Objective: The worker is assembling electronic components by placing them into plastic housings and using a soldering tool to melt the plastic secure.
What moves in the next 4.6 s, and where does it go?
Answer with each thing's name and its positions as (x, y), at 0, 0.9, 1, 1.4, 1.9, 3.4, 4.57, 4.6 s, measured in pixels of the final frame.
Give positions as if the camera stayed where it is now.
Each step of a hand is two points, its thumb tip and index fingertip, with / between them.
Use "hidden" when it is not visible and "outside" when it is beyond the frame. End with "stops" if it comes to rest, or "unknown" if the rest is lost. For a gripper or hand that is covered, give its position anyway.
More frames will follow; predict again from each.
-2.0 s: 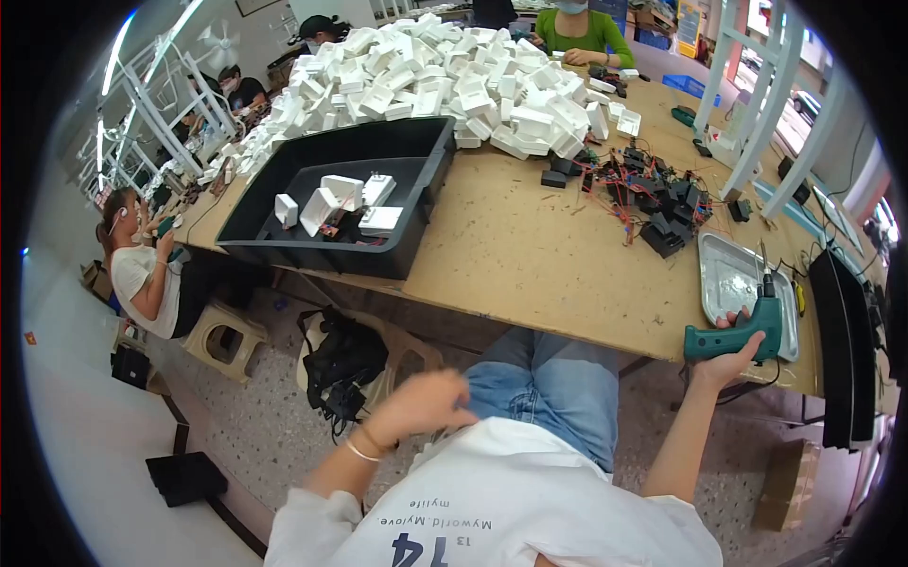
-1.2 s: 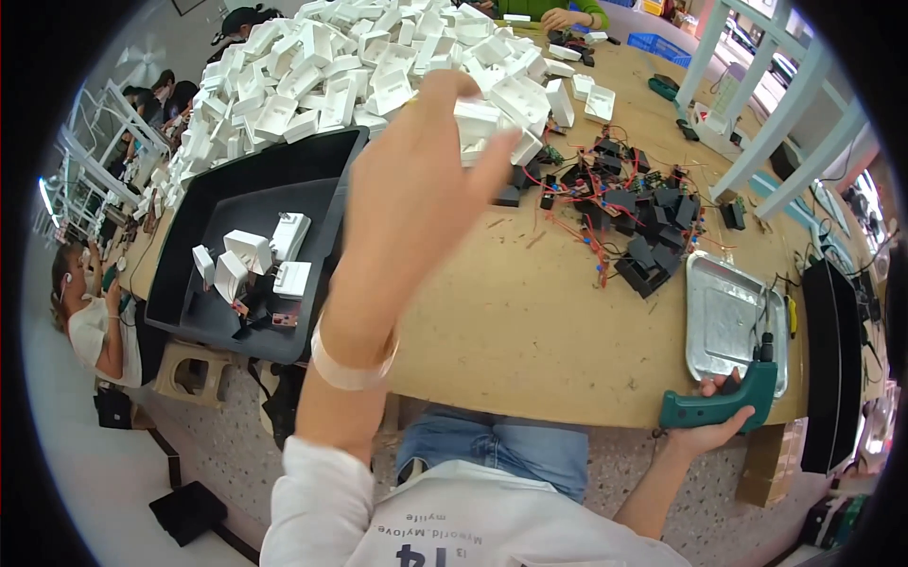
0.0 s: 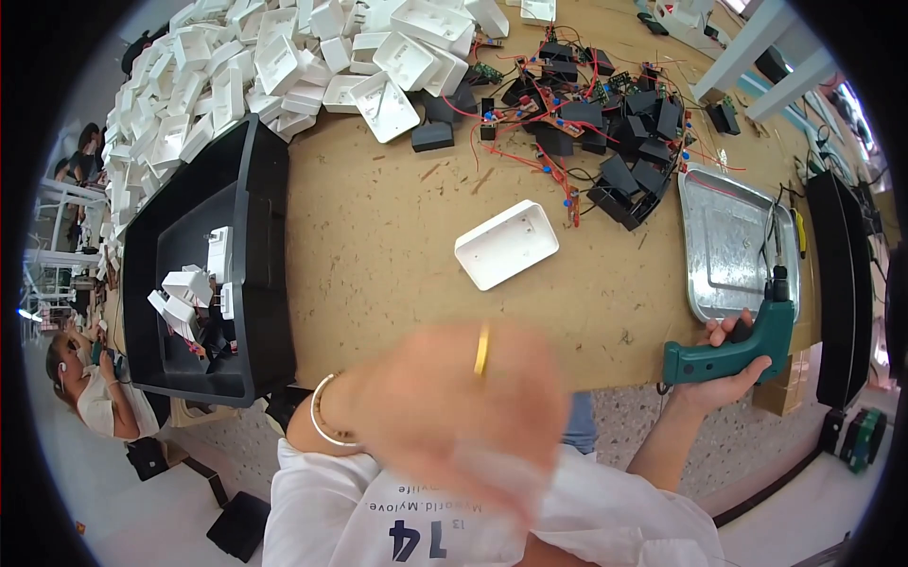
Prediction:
green soldering gun: (768, 333) (762, 329) (770, 329) (766, 335) (767, 328) (677, 346) (640, 354) (640, 353)
white plastic housing: (506, 244) (506, 244) (506, 244) (506, 244) (506, 244) (526, 246) (536, 254) (535, 255)
black wired electronic component: hidden hidden hidden hidden (549, 144) (425, 342) stops
left hand: (535, 504)/(532, 466) (532, 554)/outside outside outside (569, 190)/(569, 176) (519, 260)/(513, 260) (523, 272)/(519, 272) (522, 271)/(519, 272)
right hand: (769, 363)/(746, 312) (764, 357)/(743, 311) (771, 358)/(750, 311) (766, 366)/(741, 318) (770, 363)/(747, 312) (668, 399)/(641, 350) (616, 403)/(616, 363) (616, 402)/(616, 363)

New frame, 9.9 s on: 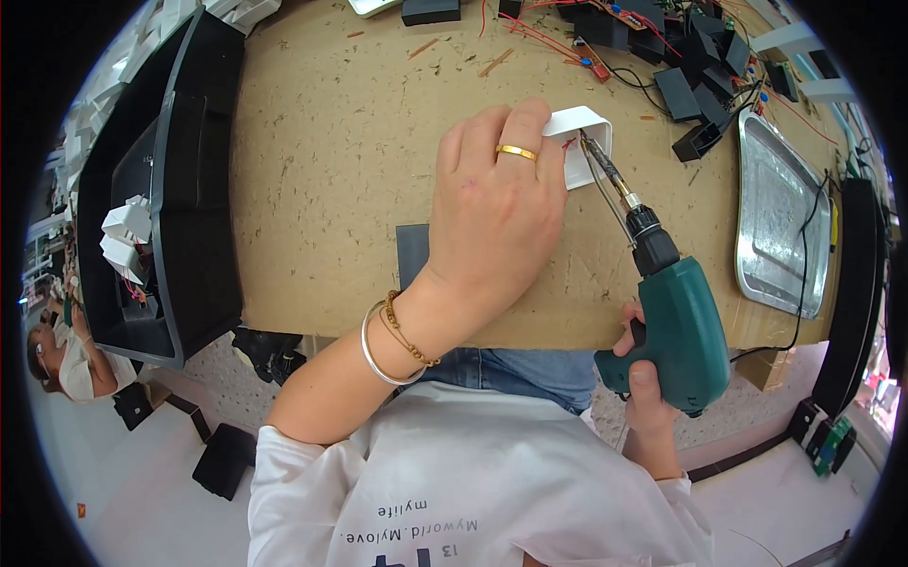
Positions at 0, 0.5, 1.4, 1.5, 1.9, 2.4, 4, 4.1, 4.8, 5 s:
green soldering gun: (677, 309) (681, 317) (683, 346) (681, 343) (676, 321) (676, 306) (682, 307) stops
left hand: (544, 163)/(541, 158) (559, 173)/(551, 165) (565, 175)/(552, 161) (566, 171)/(551, 159) (562, 166)/(545, 151) (550, 173)/(545, 156) stops
right hand: (632, 367)/(635, 305) (640, 376)/(637, 311) (643, 400)/(641, 334) (638, 399)/(641, 331) (633, 378)/(638, 313) (631, 362)/(639, 301) (641, 362)/(641, 307) (641, 363)/(641, 307) (640, 359)/(644, 306) (650, 362)/(648, 304)

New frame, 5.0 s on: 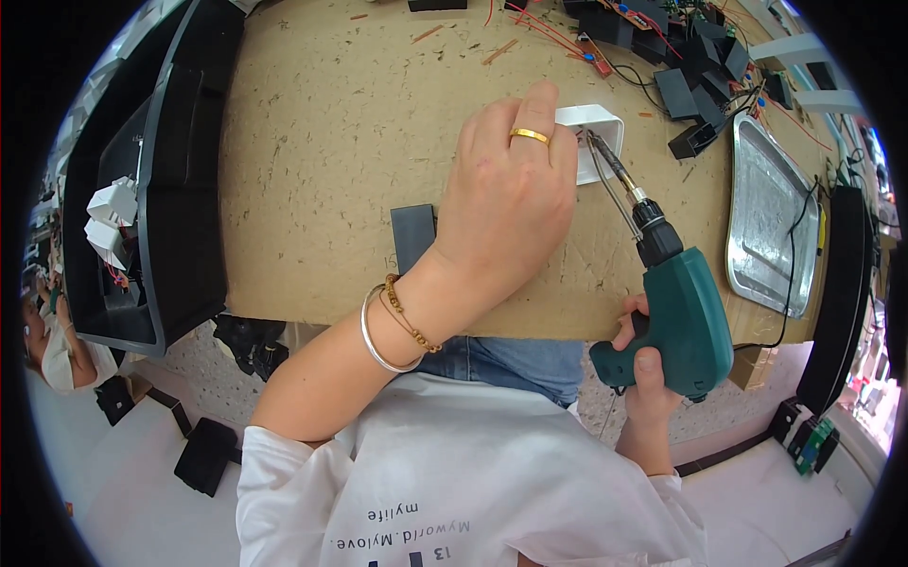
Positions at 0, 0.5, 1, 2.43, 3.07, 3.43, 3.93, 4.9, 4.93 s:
green soldering gun: (681, 301) (703, 326) (701, 318) (680, 294) (684, 308) (705, 317) (681, 300) (678, 291) (680, 293)
right hand: (644, 353)/(641, 296) (667, 381)/(654, 312) (666, 376)/(653, 306) (644, 346)/(641, 292) (648, 363)/(644, 299) (673, 376)/(658, 305) (643, 354)/(640, 293) (642, 347)/(647, 282) (643, 348)/(648, 283)

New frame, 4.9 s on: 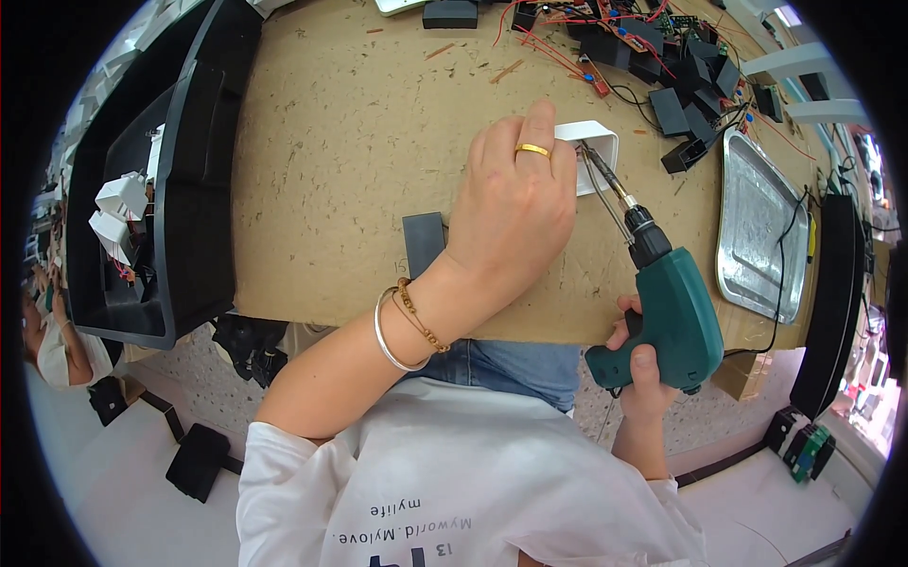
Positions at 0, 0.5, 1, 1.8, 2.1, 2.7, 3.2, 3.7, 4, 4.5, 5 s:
green soldering gun: (672, 299) (684, 324) (684, 324) (672, 297) (674, 298) (676, 295) (680, 311) (692, 325) (690, 324) (674, 304) (698, 355)
right hand: (638, 350)/(642, 291) (650, 377)/(643, 311) (651, 377)/(643, 311) (636, 347)/(636, 296) (640, 347)/(640, 295) (639, 342)/(643, 297) (648, 364)/(644, 302) (662, 378)/(646, 311) (662, 378)/(646, 311) (642, 354)/(640, 297) (667, 411)/(657, 336)

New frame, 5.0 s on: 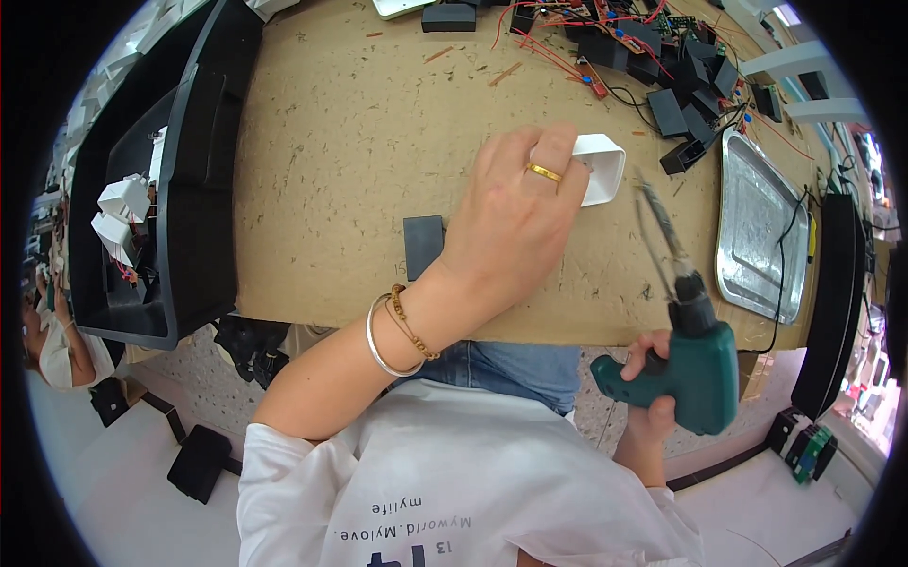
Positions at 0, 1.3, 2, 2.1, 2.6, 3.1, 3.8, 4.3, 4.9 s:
green soldering gun: (697, 354) (675, 305) (677, 302) (677, 302) (676, 300) (676, 298) (685, 308) (685, 310) (717, 307)
left hand: (565, 186)/(559, 177) (564, 176)/(555, 157) (563, 172)/(555, 160) stops
right hand: (665, 410)/(655, 336) (642, 355)/(639, 299) (647, 353)/(642, 296) (645, 353)/(641, 297) (645, 351)/(643, 295) (647, 349)/(644, 292) (656, 361)/(645, 300) (657, 362)/(646, 303) (704, 368)/(670, 306)

